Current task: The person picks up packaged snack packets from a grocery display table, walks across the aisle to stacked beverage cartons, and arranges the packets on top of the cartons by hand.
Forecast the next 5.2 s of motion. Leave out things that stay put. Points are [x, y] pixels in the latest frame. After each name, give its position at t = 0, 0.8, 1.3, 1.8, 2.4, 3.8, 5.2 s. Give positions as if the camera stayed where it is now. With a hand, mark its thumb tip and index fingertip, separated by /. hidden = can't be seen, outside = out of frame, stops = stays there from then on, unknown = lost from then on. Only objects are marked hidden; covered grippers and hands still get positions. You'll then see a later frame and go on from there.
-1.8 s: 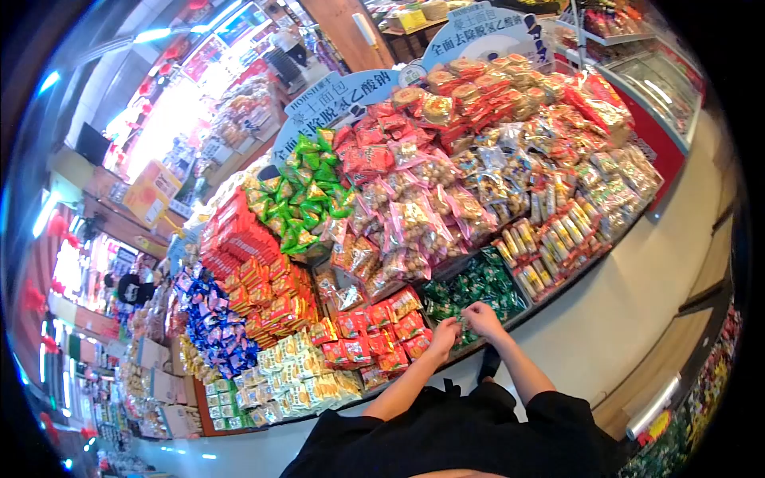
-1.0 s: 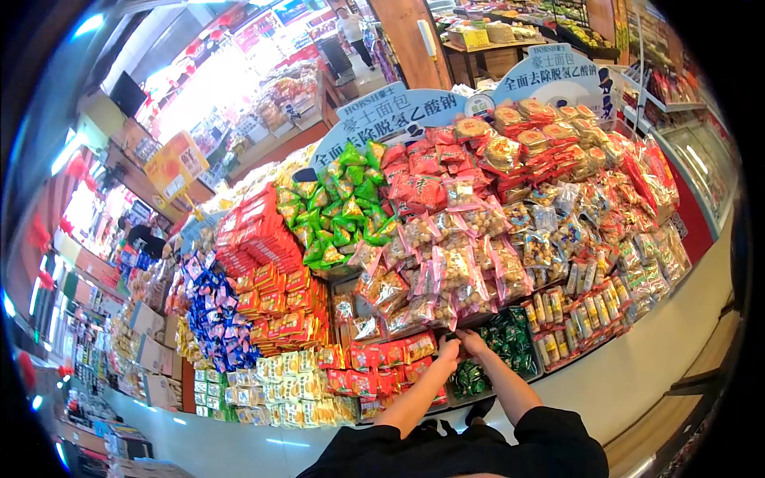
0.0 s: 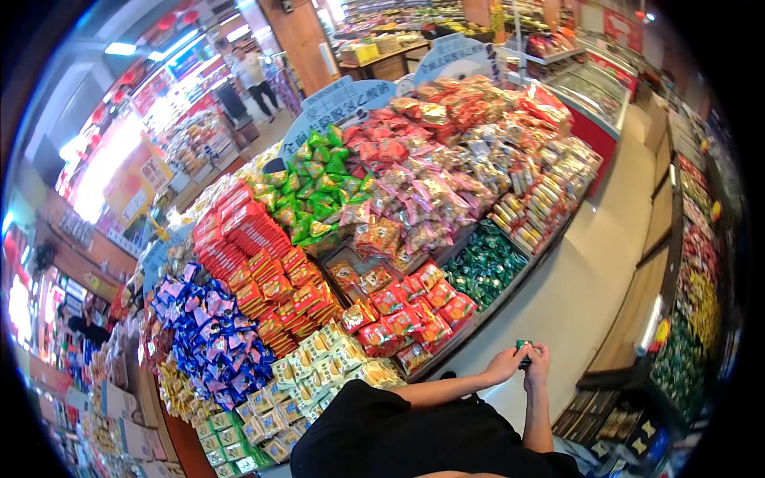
small green snack packet: [524, 350] outside outside hidden hidden hidden hidden
left hand: [526, 345]/[521, 355] outside outside unknown
right hand: [530, 346]/[533, 346] outside outside unknown

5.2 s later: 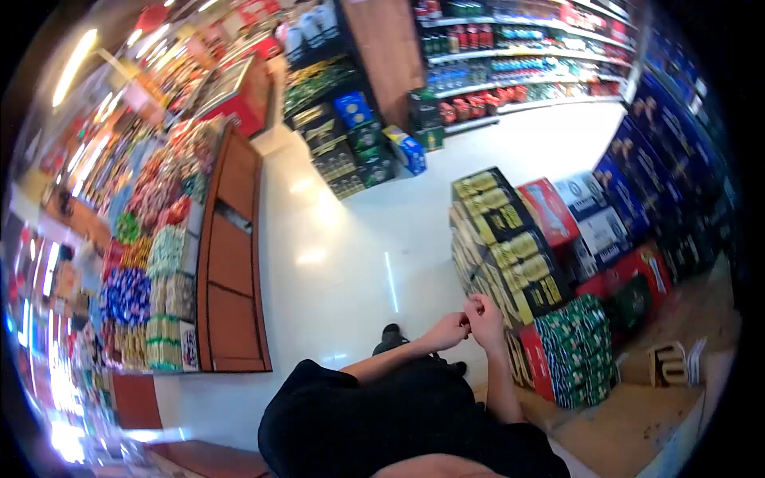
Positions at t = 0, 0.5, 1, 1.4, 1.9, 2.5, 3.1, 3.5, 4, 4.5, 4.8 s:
left hand: [473, 326]/[476, 327] [338, 288]/[341, 286] [275, 278]/[278, 281] [246, 234]/[249, 238] [235, 200]/[237, 204] [208, 185]/[210, 187] [200, 182]/[202, 185] [194, 168]/[194, 171] [188, 174]/[189, 176] [187, 187]/[188, 191] [184, 194]/[184, 192]
right hand: [468, 305]/[474, 298] [323, 273]/[329, 267] [257, 271]/[262, 267] [232, 231]/[236, 229] [226, 198]/[230, 198] [200, 183]/[203, 182] [195, 183]/[198, 184] [191, 169]/[193, 170] [187, 175]/[189, 175] [186, 186]/[188, 187] [184, 193]/[185, 193]

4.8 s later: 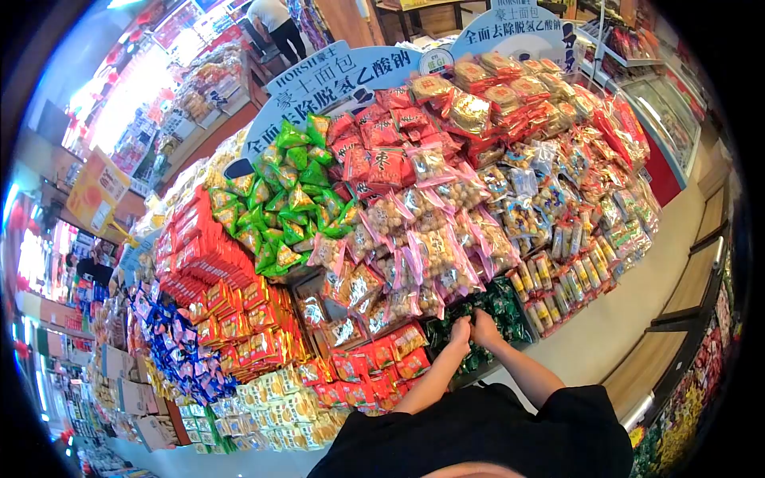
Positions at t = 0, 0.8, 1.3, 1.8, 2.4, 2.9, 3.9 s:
small green snack packet: hidden [513, 378] outside outside outside outside outside
left hand: [467, 314]/[470, 323] [516, 371]/[507, 381] outside outside outside outside outside
right hand: [468, 323]/[473, 311] [516, 381]/[519, 377] outside outside outside outside outside

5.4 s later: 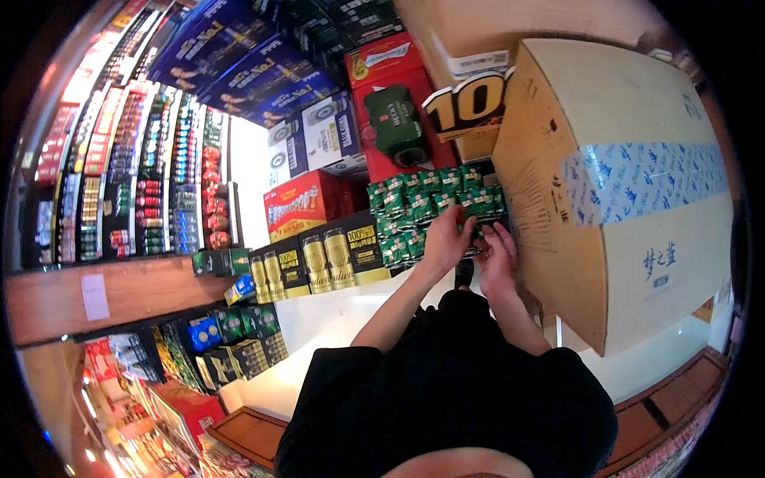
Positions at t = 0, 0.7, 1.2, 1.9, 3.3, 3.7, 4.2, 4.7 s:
left hand: [473, 219]/[464, 214] [349, 404]/[348, 397] [340, 433]/[343, 426] [395, 308]/[396, 297] [480, 175]/[473, 170] [457, 224]/[453, 216] [355, 331]/[349, 323] [315, 436]/[314, 432]
right hand: [490, 233]/[494, 223] [331, 393]/[330, 390] [321, 435]/[320, 431] [395, 281]/[398, 274] [474, 208]/[486, 189] [450, 230]/[454, 214] [355, 320]/[358, 316] [318, 429]/[319, 427]

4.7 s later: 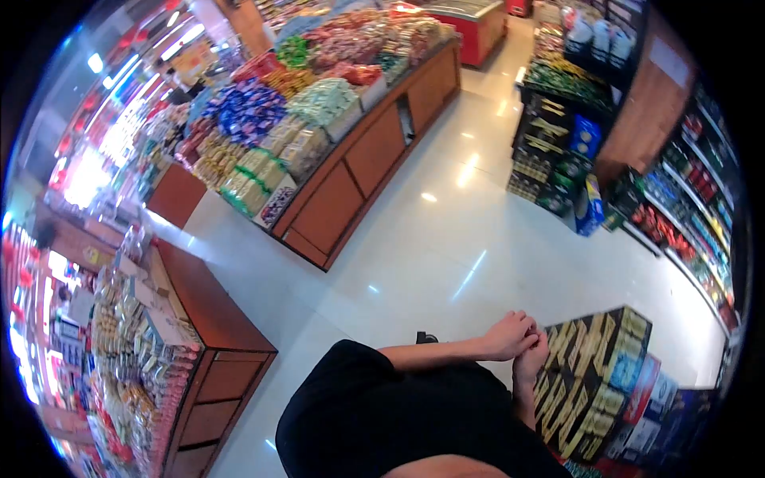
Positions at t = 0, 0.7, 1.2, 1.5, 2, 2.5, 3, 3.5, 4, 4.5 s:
left hand: [532, 339]/[531, 329] [471, 158]/[466, 157] [454, 114]/[450, 115] [439, 77]/[437, 79] [414, 67]/[411, 70] [411, 41]/[407, 42] [402, 43]/[399, 45] [386, 56]/[381, 60] [389, 64]/[383, 66] [388, 52]/[385, 53]
right hand: [527, 331]/[527, 332] [466, 167]/[467, 166] [449, 122]/[450, 118] [437, 88]/[438, 85] [411, 76]/[413, 74] [407, 49]/[410, 48] [399, 49]/[401, 48] [389, 57]/[389, 58] [390, 56]/[389, 61] [394, 48]/[395, 52]

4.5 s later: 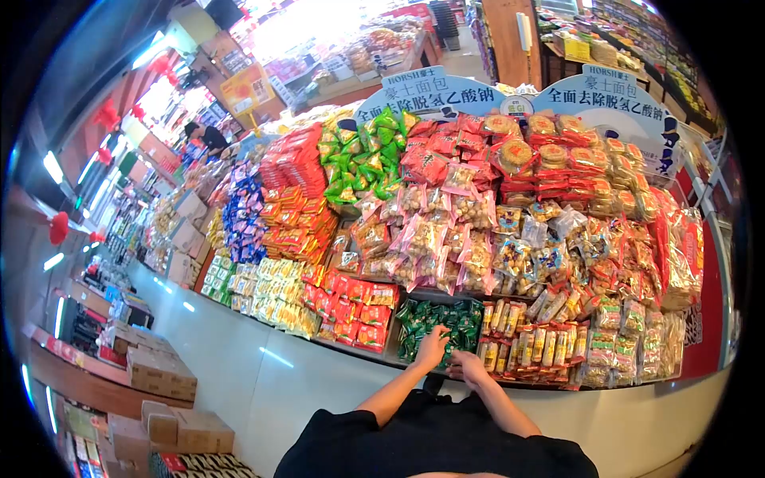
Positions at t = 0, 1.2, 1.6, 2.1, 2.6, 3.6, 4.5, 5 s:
small green snack packet: hidden [334, 433] [302, 456] [235, 457] [220, 455] [182, 462] [158, 465] [148, 461]
left hand: [448, 339]/[446, 332] [337, 440]/[343, 436] [305, 460]/[320, 462] [236, 457]/[250, 462] [223, 456]/[234, 459] [185, 462]/[191, 462] [159, 465]/[161, 467] [149, 461]/[150, 464]
right hand: [457, 352]/[452, 356] [335, 436]/[336, 433] [301, 458]/[302, 457] [234, 457]/[236, 457] [217, 457]/[220, 457] [180, 464]/[181, 463] [157, 463]/[158, 463] [148, 460]/[149, 459]

